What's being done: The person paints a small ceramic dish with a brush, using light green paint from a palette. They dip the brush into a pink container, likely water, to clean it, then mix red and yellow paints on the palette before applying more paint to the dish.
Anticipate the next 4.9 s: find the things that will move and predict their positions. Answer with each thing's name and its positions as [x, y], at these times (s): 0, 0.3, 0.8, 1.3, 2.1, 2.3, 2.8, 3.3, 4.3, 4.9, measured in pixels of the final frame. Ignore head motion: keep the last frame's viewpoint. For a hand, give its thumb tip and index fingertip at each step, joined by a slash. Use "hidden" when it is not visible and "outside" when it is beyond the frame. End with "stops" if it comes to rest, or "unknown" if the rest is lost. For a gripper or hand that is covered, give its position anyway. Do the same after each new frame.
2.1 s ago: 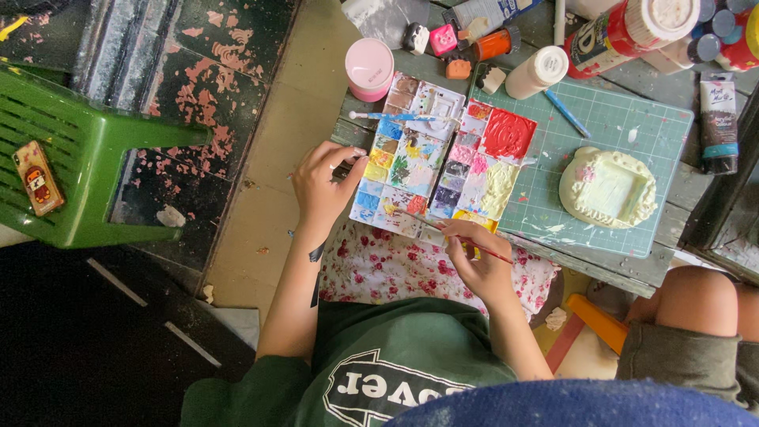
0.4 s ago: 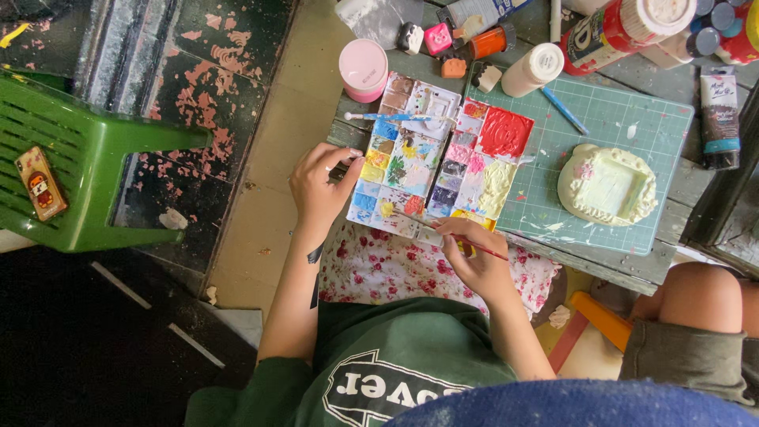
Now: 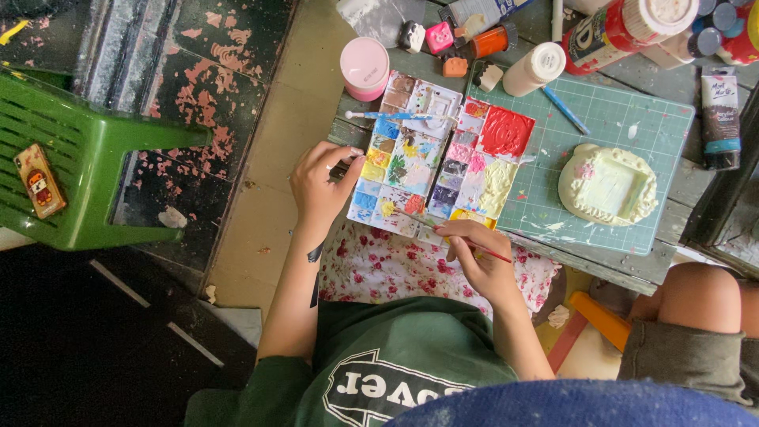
red-handled paintbrush: [453, 235] [453, 237] [471, 233] [474, 231] [445, 242] stops
right hand: [452, 236]/[442, 232] [453, 240]/[447, 230] [475, 236]/[471, 228] [471, 232]/[466, 224] [445, 243]/[442, 236] stops

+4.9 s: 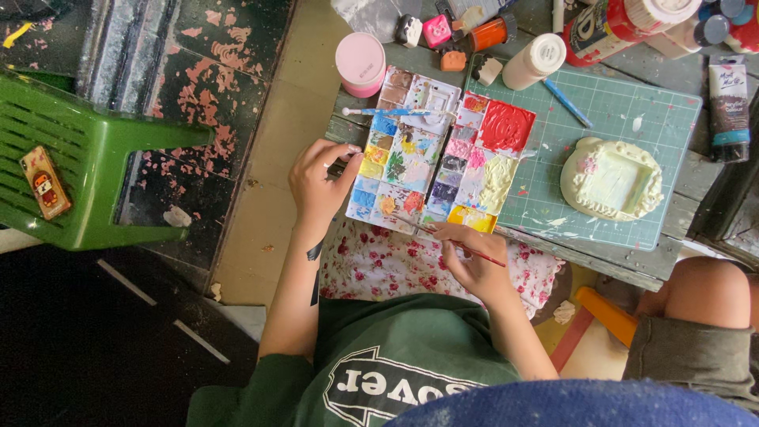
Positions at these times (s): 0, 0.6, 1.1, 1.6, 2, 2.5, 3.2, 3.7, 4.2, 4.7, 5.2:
red-handled paintbrush: [446, 238] [444, 241] [443, 239] [457, 230] [453, 231] [454, 237] [449, 238] [449, 245] [537, 225] [619, 247] [634, 255]
small white paint bottle: [533, 63] [533, 63] [533, 63] [533, 63] [533, 63] [533, 63] [533, 63] [533, 63] [533, 63] [526, 71] [558, 258]
white bottle cap: [548, 52] [548, 52] [548, 52] [548, 52] [548, 52] [548, 52] [548, 52] [548, 52] [548, 52] [541, 60] [601, 269]
left hand: [359, 154]/[353, 150] [359, 154]/[352, 150] [359, 154]/[353, 150] [359, 154]/[353, 150] [359, 154]/[353, 150] [359, 154]/[352, 150] [359, 154]/[352, 150] [358, 155]/[352, 151] [344, 156]/[344, 145] [541, 90]/[562, 17] [551, 285]/[556, 247]
right hand: [447, 239]/[445, 234] [443, 243]/[440, 237] [442, 238]/[439, 232] [452, 227]/[449, 221] [449, 230]/[447, 222] [449, 237]/[448, 231] [444, 240]/[443, 234] [442, 245]/[441, 242] [554, 225]/[545, 222] [640, 271]/[630, 258] [601, 264]/[603, 259]

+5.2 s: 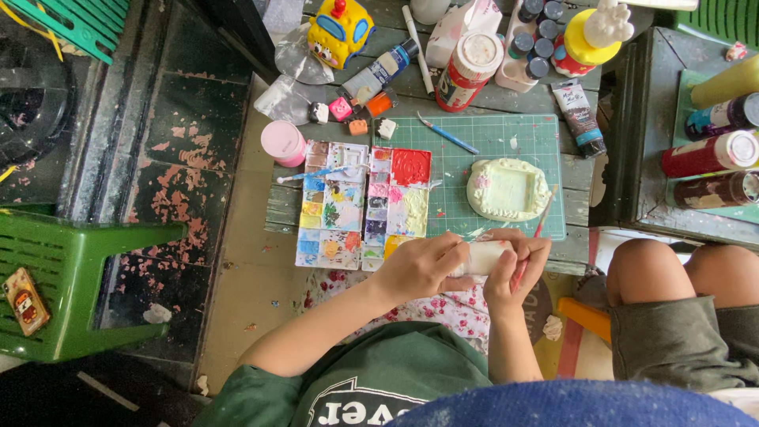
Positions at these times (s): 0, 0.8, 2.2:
red-handled paintbrush: [534, 240] [558, 273] [332, 137]
small white paint bottle: [479, 257] [490, 284] [266, 237]
white bottle cap: [512, 257] [520, 290] [450, 221]
left hand: [476, 280]/[467, 246] [466, 279]/[473, 286] [282, 243]/[257, 224]
right hand: [508, 252]/[516, 250] [516, 290]/[541, 290] [333, 168]/[326, 162]

